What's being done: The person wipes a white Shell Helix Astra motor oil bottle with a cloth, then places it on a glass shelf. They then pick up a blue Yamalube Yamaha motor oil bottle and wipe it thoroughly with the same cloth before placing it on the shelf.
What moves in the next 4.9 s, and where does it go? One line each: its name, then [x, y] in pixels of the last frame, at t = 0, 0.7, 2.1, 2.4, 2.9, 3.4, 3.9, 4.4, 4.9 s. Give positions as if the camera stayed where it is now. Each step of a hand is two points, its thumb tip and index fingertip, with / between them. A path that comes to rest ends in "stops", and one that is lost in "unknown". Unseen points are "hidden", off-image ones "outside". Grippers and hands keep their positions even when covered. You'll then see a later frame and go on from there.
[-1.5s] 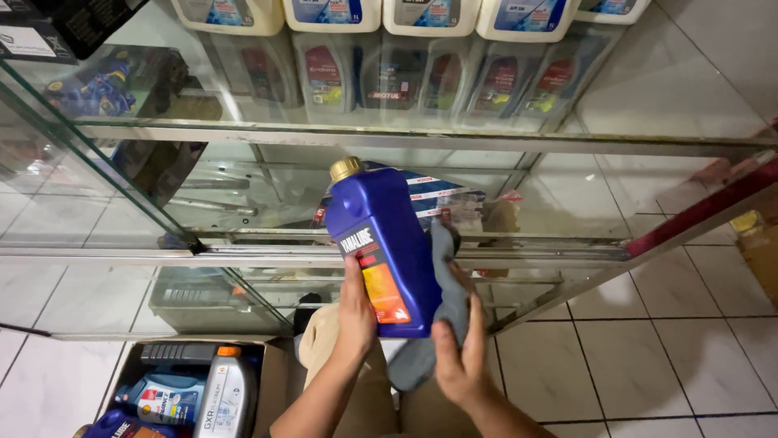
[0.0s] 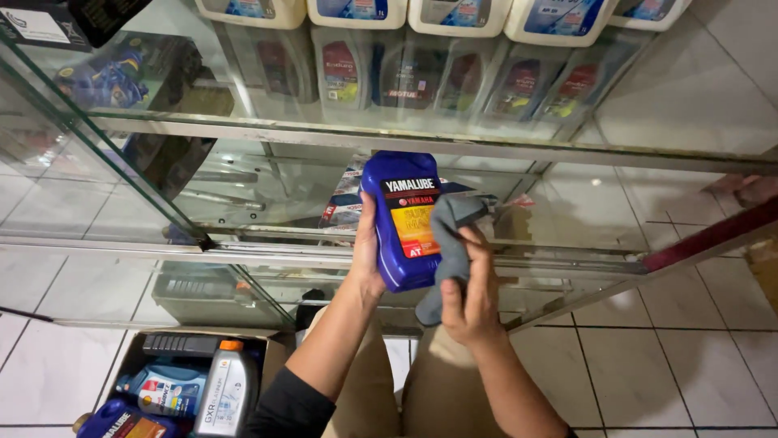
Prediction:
blue Yamalube oil bottle: [405, 221] [423, 216] [419, 228] [419, 229] [425, 243] [421, 358] [402, 362] [407, 323] [402, 347]
gray cloth: [450, 249] [390, 260] [466, 232] [462, 227] [479, 273] [471, 376] [397, 350] [451, 330] [466, 355]
left hand: [362, 192]/[420, 187] [371, 201]/[424, 218] [380, 194]/[431, 199] [383, 195]/[436, 202] [381, 214]/[429, 212] [421, 373]/[425, 308] [419, 380]/[407, 315] [423, 368]/[367, 281] [371, 346]/[395, 301]
right hand: [444, 281]/[466, 232] [403, 301]/[393, 272] [462, 235]/[464, 205] [453, 245]/[464, 212] [478, 259]/[476, 235] [481, 296]/[480, 283] [400, 382]/[395, 361] [440, 352]/[441, 343] [499, 302]/[479, 278]

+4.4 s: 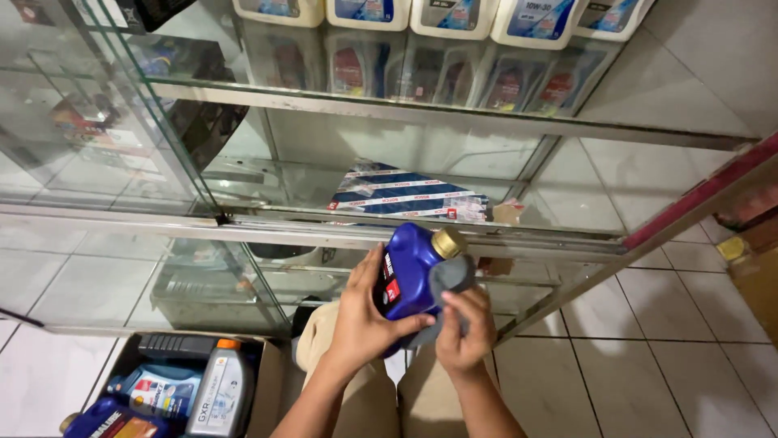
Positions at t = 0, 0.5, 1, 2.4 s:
blue Yamalube oil bottle: [411, 280] [405, 310] [430, 287] [435, 269]
gray cloth: [450, 285] [464, 319] [472, 315] [487, 183]
left hand: [425, 321]/[376, 242] [378, 304]/[398, 272] [401, 285]/[398, 264] [408, 270]/[401, 234]
right hand: [440, 305]/[442, 295] [493, 266]/[474, 250] [475, 279]/[486, 253] [475, 337]/[490, 272]

